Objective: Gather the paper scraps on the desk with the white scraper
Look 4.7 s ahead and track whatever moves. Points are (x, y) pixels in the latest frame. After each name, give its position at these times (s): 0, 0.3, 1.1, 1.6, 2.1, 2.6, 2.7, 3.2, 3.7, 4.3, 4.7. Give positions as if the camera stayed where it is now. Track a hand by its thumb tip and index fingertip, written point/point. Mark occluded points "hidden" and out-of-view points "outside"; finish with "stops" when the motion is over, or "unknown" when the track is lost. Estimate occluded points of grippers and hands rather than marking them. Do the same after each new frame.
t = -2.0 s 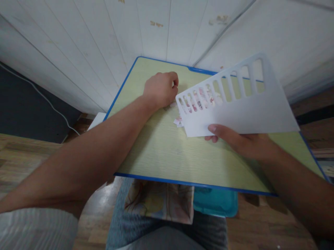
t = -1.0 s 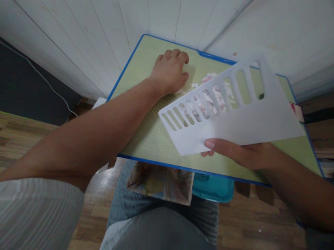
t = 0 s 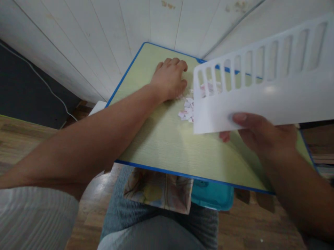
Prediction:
white slotted plastic scraper: (259, 92) (269, 84) (250, 89) (247, 90) (241, 101) (243, 97) (242, 102) (250, 91) (242, 94) (250, 94) (247, 96)
white rectangular paper scrap: hidden hidden hidden (183, 126) (188, 139) (194, 145) stops
small white paper scrap: hidden hidden hidden hidden hidden (189, 130) (189, 136) (192, 144) stops
white square paper scrap: hidden hidden hidden hidden hidden hidden hidden (187, 119) (187, 119) (193, 135) (193, 136)

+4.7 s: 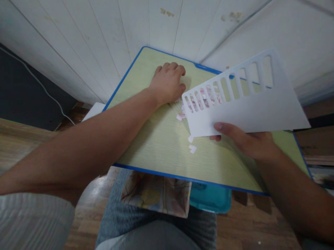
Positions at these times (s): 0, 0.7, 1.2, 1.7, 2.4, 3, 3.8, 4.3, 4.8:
white slotted plastic scraper: (243, 101) (232, 111) (219, 137) (217, 135) (250, 90) (229, 105) (240, 104) (237, 112) hidden
white rectangular paper scrap: (194, 150) (197, 156) (223, 185) hidden hidden hidden hidden hidden hidden
small white paper scrap: (191, 147) (194, 153) hidden hidden hidden hidden hidden hidden hidden
white square paper scrap: (191, 139) hidden hidden (218, 181) hidden hidden hidden hidden hidden
right hand: (210, 125)/(218, 137) (209, 138)/(217, 144) (221, 161)/(224, 163) (219, 158)/(222, 158) (212, 110)/(218, 129) (198, 124)/(205, 136) (207, 124)/(216, 134) (216, 136)/(225, 141) unknown

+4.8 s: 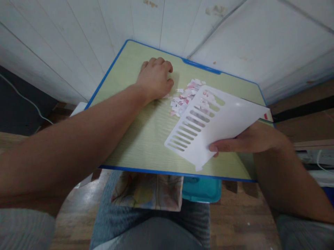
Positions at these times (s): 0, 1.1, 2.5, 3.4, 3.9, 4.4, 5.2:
white slotted plastic scraper: hidden (218, 108) (207, 133) (222, 92) (216, 94) (213, 111) (212, 110)
pink paper scrap: hidden hidden hidden (171, 114) (170, 121) (168, 145) (169, 156)

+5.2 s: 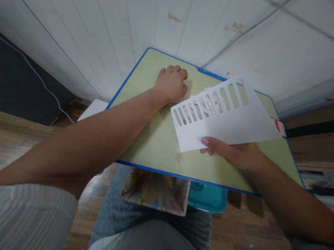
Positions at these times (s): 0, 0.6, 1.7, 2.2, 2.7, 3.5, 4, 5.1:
white slotted plastic scraper: (225, 118) (228, 118) (207, 133) (205, 132) (206, 129) (225, 111) (238, 99) (265, 113)
pink paper scrap: (178, 158) (178, 158) (178, 174) (176, 177) hidden hidden hidden hidden
left hand: (181, 87)/(187, 81) (187, 91)/(193, 83) (188, 91)/(192, 82) (188, 90)/(192, 82) (185, 88)/(190, 82) (180, 85)/(182, 80) stops
right hand: (199, 140)/(210, 153) (200, 143)/(209, 153) (194, 155)/(207, 165) (193, 155)/(207, 166) (195, 154)/(206, 165) (204, 128)/(207, 139) (215, 114)/(216, 130) (240, 118)/(234, 130)

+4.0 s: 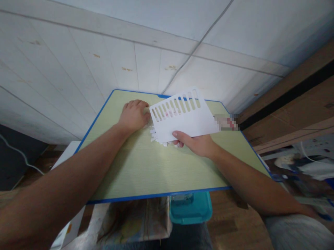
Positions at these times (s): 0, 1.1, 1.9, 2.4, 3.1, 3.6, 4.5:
white slotted plastic scraper: (184, 118) (211, 120) (214, 149) (198, 138) (212, 148) (210, 148) (213, 144)
left hand: (147, 113)/(148, 108) (147, 112)/(148, 107) (148, 113)/(149, 107) (148, 113)/(150, 107) (148, 113)/(149, 107) (144, 113)/(147, 107) (138, 123)/(140, 117)
right hand: (170, 133)/(179, 145) (197, 128)/(198, 138) (196, 157)/(197, 172) (182, 146)/(187, 166) (196, 155)/(197, 173) (196, 155)/(197, 170) (198, 153)/(196, 163)

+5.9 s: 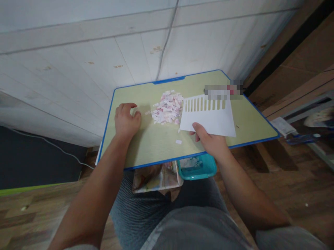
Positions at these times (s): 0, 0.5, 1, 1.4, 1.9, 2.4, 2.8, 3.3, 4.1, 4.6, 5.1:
white slotted plastic scraper: (208, 115) (209, 116) (208, 117) (210, 115) (210, 114) (213, 115) (220, 113) (221, 117) (212, 125) (222, 128) (217, 112)
left hand: (136, 112)/(137, 107) (134, 111)/(135, 106) (134, 112)/(134, 107) (133, 111)/(134, 107) (174, 129)/(180, 123) (169, 129)/(172, 128) (148, 112)/(150, 112) (144, 112)/(146, 110) (134, 130)/(131, 125) stops
right hand: (194, 123)/(196, 136) (193, 123)/(194, 135) (194, 123)/(194, 134) (195, 123)/(196, 135) (196, 122)/(195, 133) (199, 122)/(200, 133) (204, 119)/(204, 133) (202, 125)/(207, 139) (197, 133)/(199, 145) (210, 138)/(217, 148) (201, 121)/(203, 131)

